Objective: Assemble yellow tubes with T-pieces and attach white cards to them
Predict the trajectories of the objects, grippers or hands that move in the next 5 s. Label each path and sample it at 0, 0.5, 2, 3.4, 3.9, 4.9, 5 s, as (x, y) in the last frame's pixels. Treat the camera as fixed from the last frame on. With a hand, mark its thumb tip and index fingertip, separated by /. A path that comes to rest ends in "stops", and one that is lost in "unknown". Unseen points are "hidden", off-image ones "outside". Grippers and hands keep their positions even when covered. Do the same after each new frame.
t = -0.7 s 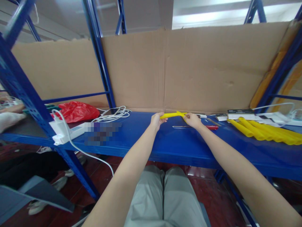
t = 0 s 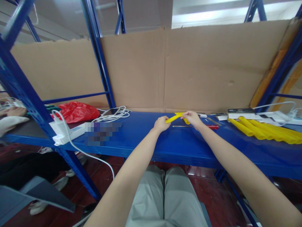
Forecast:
yellow T-shaped scraper handle: (173, 119) (161, 124) (163, 125) stops
silver scraper blade: hidden hidden hidden (211, 114) (178, 116) stops
left hand: (169, 123)/(169, 121) (167, 123)/(170, 117) (170, 125)/(173, 121) (171, 126)/(173, 122) (171, 122)/(174, 118) (171, 122)/(175, 115) (170, 122)/(176, 116)
right hand: (182, 115)/(182, 115) (177, 120)/(175, 122) (212, 120)/(218, 120) (213, 115)/(213, 115) (183, 118)/(183, 119) (180, 122)/(183, 124) (181, 122)/(183, 124)

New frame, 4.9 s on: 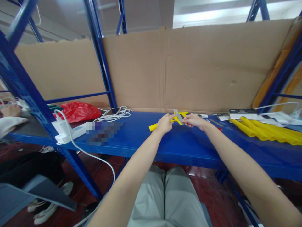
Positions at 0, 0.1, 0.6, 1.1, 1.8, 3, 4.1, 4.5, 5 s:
silver scraper blade: (178, 116) (178, 116) (180, 116) (180, 119) (185, 123) stops
yellow plastic clamp plate: (187, 119) (187, 119) (187, 119) (187, 119) (187, 119) (187, 119) (187, 119) (192, 118) (194, 108)
left hand: (172, 122)/(176, 115) (171, 122)/(177, 116) (170, 122)/(180, 118) (174, 123)/(180, 119) (177, 125)/(185, 123) (178, 126)/(183, 123) stops
right hand: (181, 122)/(184, 124) (182, 122)/(184, 124) (182, 122)/(184, 123) (179, 124)/(183, 126) (182, 117)/(183, 121) (193, 121)/(191, 121) (194, 120)/(194, 121) (194, 120)/(197, 118) (202, 106)/(199, 107)

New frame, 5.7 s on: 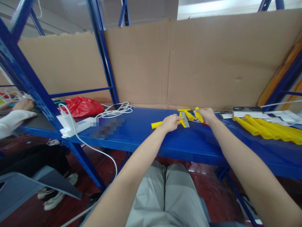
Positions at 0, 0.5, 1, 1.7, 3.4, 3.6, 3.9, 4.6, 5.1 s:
yellow plastic clamp plate: (199, 116) (192, 115) (184, 119) (184, 120) (184, 121) (184, 120) (185, 121) (186, 123) (186, 124)
left hand: (179, 122)/(184, 117) (179, 122)/(182, 117) (179, 123)/(181, 111) (179, 123)/(182, 112) (180, 123)/(183, 119) (180, 123)/(183, 119) (180, 123)/(183, 118) (180, 125)/(184, 122) (180, 124)/(185, 121)
right hand: (195, 111)/(194, 111) (192, 112)/(191, 112) (184, 114)/(186, 116) (183, 115)/(187, 118) unknown

